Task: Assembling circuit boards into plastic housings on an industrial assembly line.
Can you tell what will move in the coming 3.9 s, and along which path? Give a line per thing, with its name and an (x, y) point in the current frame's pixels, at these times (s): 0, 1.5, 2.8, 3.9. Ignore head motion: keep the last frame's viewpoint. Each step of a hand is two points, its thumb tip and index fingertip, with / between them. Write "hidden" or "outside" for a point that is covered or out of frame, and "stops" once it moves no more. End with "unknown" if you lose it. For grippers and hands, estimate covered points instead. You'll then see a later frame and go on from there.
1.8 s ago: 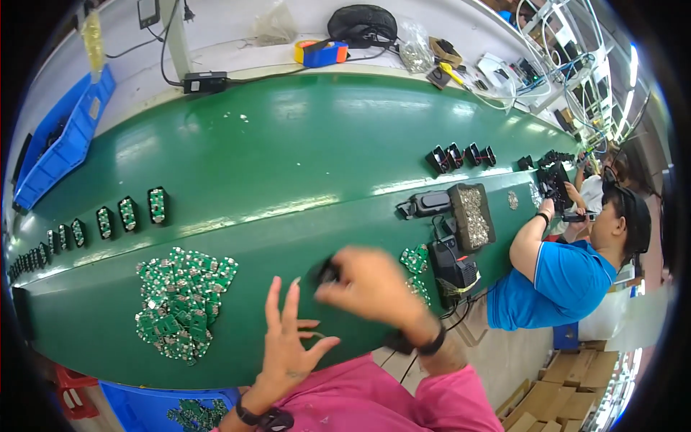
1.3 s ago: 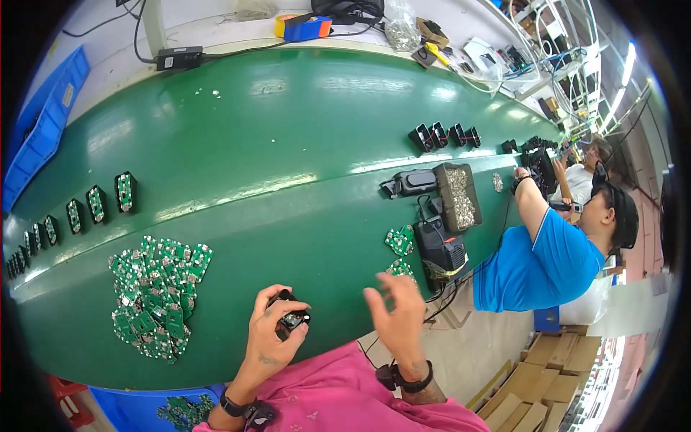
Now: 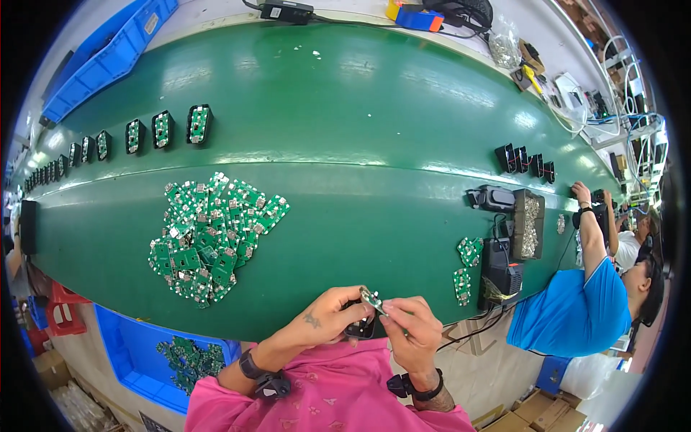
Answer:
black plastic housing: (360, 316) (360, 290) (370, 293) (342, 282)
green circuit board: (373, 301) (362, 300) (371, 306) (359, 297)
left hand: (373, 310)/(374, 314) (361, 313)/(367, 268) (362, 319)/(378, 274) (340, 308)/(351, 275)
right hand: (385, 316)/(387, 307) (377, 299)/(373, 293) (376, 319)/(380, 318) (360, 306)/(365, 316)

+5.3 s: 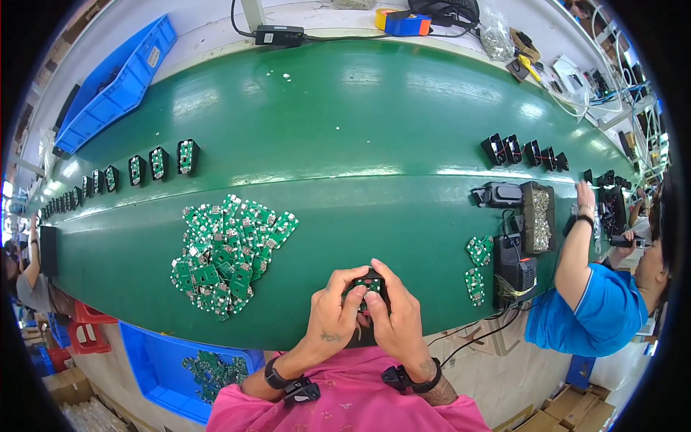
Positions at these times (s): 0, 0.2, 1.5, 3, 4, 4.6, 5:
black plastic housing: (366, 292) (367, 291) (284, 138) stops
green circuit board: (366, 289) (368, 288) (284, 137) stops
black plastic housing: (493, 149) (493, 149) (493, 149) (383, 291) (367, 290) (383, 296) (380, 295)
green circuit board: (474, 284) (474, 284) hidden (472, 284) (382, 308) (384, 296) (381, 301)
left hand: (361, 288)/(363, 271) (361, 287)/(363, 271) (336, 291)/(334, 275) (374, 305)/(375, 303) (373, 313)/(381, 288) (385, 329)/(380, 268) (380, 316)/(376, 268)
right hand: (374, 291)/(377, 263) (376, 291)/(376, 264) (385, 120)/(402, 105) (463, 286)/(479, 275) (392, 301)/(394, 292) stops

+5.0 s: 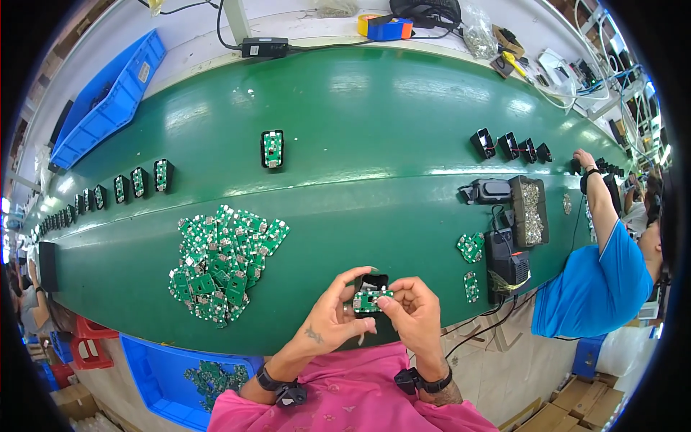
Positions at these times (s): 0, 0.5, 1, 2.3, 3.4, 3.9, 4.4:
black plastic housing: (370, 295) (371, 292) (386, 281) (354, 296) (339, 279) (348, 291) (347, 290)
green circuit board: (373, 301) (370, 296) (362, 303) (342, 306) (327, 294) (336, 307) (333, 321)
left hand: (373, 316)/(367, 270) (368, 305)/(368, 270) (378, 300)/(377, 270) (353, 315)/(353, 275) (348, 300)/(337, 260) (354, 308)/(355, 267) (350, 293)/(354, 267)
right hand: (381, 299)/(389, 290) (385, 298)/(377, 295) (388, 294)/(384, 292) (373, 314)/(375, 314) (373, 289)/(373, 280) (369, 291)/(369, 295) (361, 302)/(373, 309)

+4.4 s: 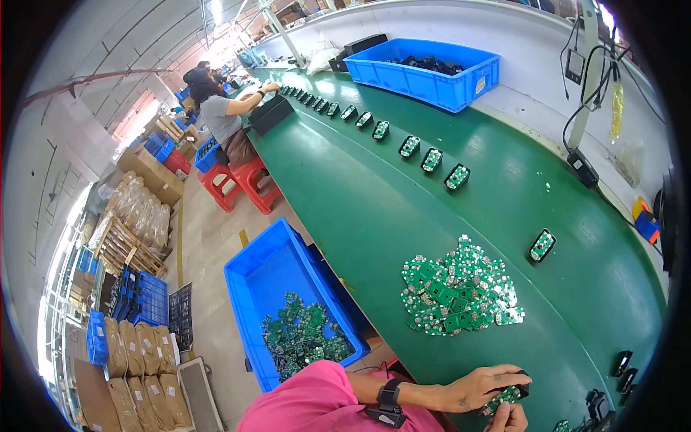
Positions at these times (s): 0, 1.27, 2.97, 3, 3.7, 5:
black plastic housing: (510, 389) (522, 395) (580, 277) stops
green circuit board: (503, 400) (523, 398) (581, 276) stops
black plastic housing: (621, 363) (621, 363) (532, 368) (530, 373) (524, 395) (527, 386)
green circuit board: (563, 427) (563, 427) (563, 427) (563, 427) (560, 427) (496, 394)
left hand: (501, 391)/(527, 379) (512, 393)/(527, 384) (508, 398)/(525, 370) (506, 395)/(525, 371) (492, 399)/(494, 401) (492, 406)/(521, 370)
right hand: (507, 403)/(501, 413) (520, 393)/(531, 385) (512, 382)/(533, 370) (502, 386)/(522, 374) (550, 428)/(572, 423) (499, 396)/(495, 407)

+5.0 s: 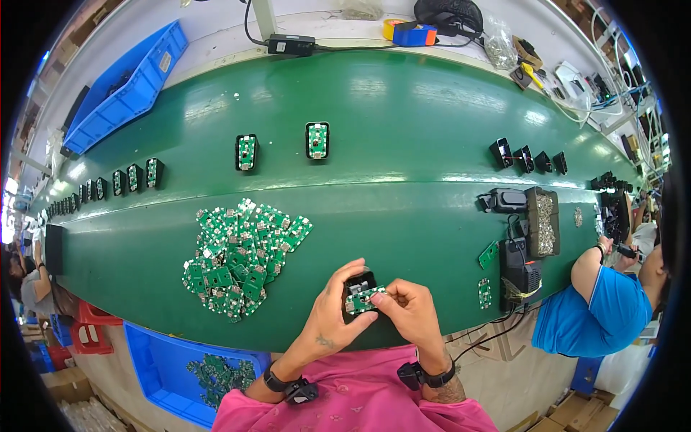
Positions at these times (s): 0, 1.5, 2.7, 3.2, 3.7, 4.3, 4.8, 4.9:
black plastic housing: (360, 292) (364, 291) (355, 288) (332, 322) (344, 313) (344, 310) (349, 312) (354, 309)
green circuit board: (365, 300) (370, 299) (365, 295) (372, 293) (386, 290) (375, 288) (374, 286) (380, 288)
left hand: (373, 314)/(362, 263) (361, 307)/(365, 267) (360, 312)/(360, 276) (367, 303)/(365, 267) (375, 303)/(383, 267) (369, 290)/(372, 258) (372, 289)/(376, 263) (373, 288)/(376, 263)
right hand: (374, 297)/(383, 306) (378, 308)/(380, 307) (374, 308)/(377, 311) (389, 284)/(390, 285) (397, 282)/(396, 292) (385, 291)/(389, 292) (382, 292)/(395, 295) (384, 290)/(388, 281)

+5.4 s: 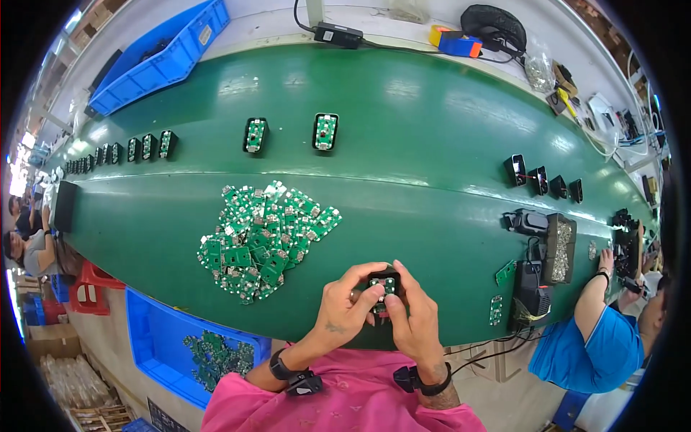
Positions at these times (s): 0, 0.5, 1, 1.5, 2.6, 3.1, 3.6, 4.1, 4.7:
black plastic housing: (383, 289) (385, 288) (388, 292) (374, 280) (368, 265) (380, 142) (372, 139) stops
green circuit board: (382, 289) (384, 286) (386, 300) (373, 281) hidden (380, 141) (373, 138) stops
black plastic housing: (515, 170) (515, 170) (515, 170) (515, 170) (515, 170) (515, 170) (504, 169) (500, 180) (398, 293)
left hand: (379, 287)/(381, 264) (375, 289)/(381, 266) (374, 295)/(382, 278) (364, 270)/(373, 273) (361, 277)/(356, 251) (366, 289)/(367, 272) (374, 295)/(371, 275) (387, 304)/(386, 275) (396, 310)/(386, 265)
right hand: (391, 297)/(398, 263) (390, 293)/(399, 263) (388, 298)/(399, 275) (371, 322)/(389, 269) (380, 274)/(382, 243) (384, 139)/(391, 122) (505, 181)/(508, 179) (485, 202)/(521, 198) (383, 306)/(402, 270)

